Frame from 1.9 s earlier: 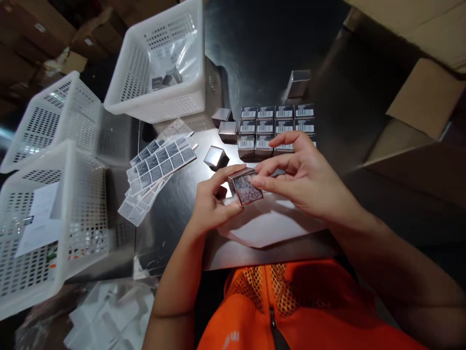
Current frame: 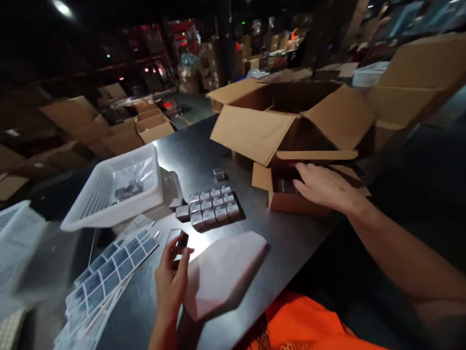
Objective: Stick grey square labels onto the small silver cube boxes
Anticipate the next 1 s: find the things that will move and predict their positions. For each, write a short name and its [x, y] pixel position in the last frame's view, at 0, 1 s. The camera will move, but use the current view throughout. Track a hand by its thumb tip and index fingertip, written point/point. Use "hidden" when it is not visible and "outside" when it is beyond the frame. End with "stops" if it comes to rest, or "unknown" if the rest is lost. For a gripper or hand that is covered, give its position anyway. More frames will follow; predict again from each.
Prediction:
white backing sheet: [222, 272] [182, 240]
left hand: [191, 246]/[181, 236] [146, 253]/[143, 258]
right hand: [291, 183]/[285, 172] [206, 233]/[213, 224]

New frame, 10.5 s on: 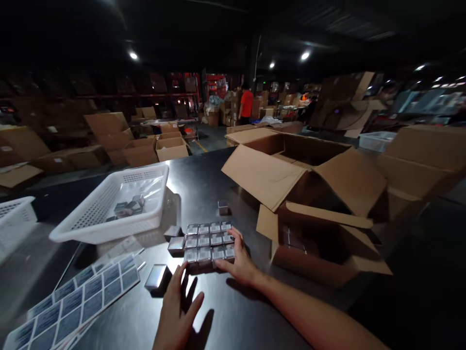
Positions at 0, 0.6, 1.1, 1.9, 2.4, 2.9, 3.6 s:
small silver cube box: [157, 279] [161, 269] [175, 270] [174, 269] [166, 271] [162, 284] [156, 276]
sheet of grey square labels: [80, 307] [80, 307] [80, 307] [80, 307] [80, 307] [86, 281] [93, 249]

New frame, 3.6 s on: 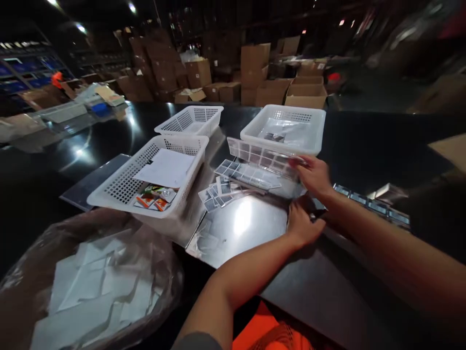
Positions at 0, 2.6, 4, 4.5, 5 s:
small silver cube box: [315, 207] [330, 210] stops
sheet of grey square labels: [264, 158] [341, 235] [327, 246] [332, 244] [324, 237]
left hand: [330, 221]/[313, 199] [420, 228]/[418, 209] [379, 241]/[379, 249] [373, 235]/[373, 247] [376, 242]/[380, 248]
right hand: [292, 161]/[295, 160] outside/[460, 259] [413, 260]/[401, 257] [424, 264]/[405, 262] [421, 257]/[396, 256]

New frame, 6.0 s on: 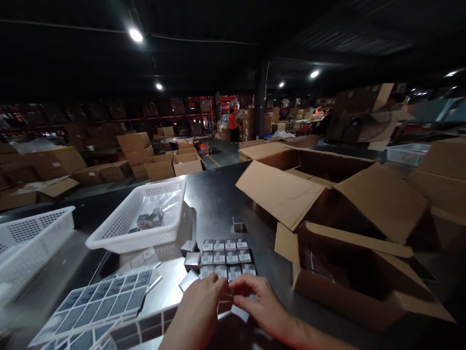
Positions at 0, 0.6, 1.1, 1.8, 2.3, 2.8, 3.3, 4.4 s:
sheet of grey square labels: [169, 323] [218, 321] [216, 316] [208, 301] [217, 294] [223, 282] [202, 311] [164, 329]
left hand: [219, 304]/[226, 296] [210, 295]/[223, 293] [217, 276]/[216, 288] [211, 265]/[204, 275] [210, 267]/[210, 284] unknown
right hand: [232, 298]/[226, 291] [230, 294]/[228, 287] [235, 277]/[234, 277] [234, 271]/[231, 269] [237, 278]/[231, 269] [237, 276]/[233, 273] [232, 291]/[232, 291] [241, 299]/[235, 297]

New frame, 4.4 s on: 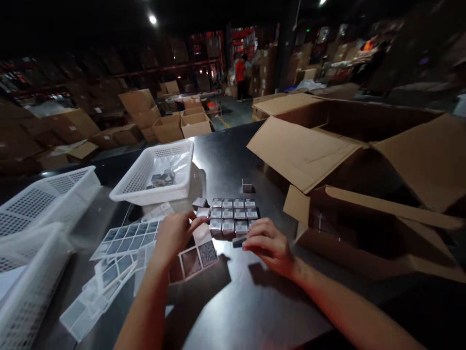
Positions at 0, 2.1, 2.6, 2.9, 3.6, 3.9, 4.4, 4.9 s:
small silver cube box: hidden [238, 228] [232, 227] [242, 234] [244, 235] [244, 236] [242, 234] [230, 220]
sheet of grey square labels: [182, 262] [196, 272] [196, 272] [196, 272] [196, 272] [196, 272] [196, 272] [201, 271]
grey square label: [240, 242] [255, 227] [270, 204] [252, 222] [244, 233] [244, 234] [242, 234] [230, 219]
left hand: [202, 218]/[194, 226] [247, 246]/[242, 223] [235, 236]/[229, 215] [238, 244]/[237, 222] [236, 246]/[237, 224] [235, 245]/[236, 224] [239, 244]/[237, 224] [227, 230]/[221, 212]
right hand: [248, 250]/[242, 248] [251, 243]/[248, 244] [266, 222]/[269, 217] [256, 221]/[257, 211] [247, 229]/[256, 206] [247, 229]/[256, 207] [245, 228]/[257, 207] [229, 259]/[225, 244]

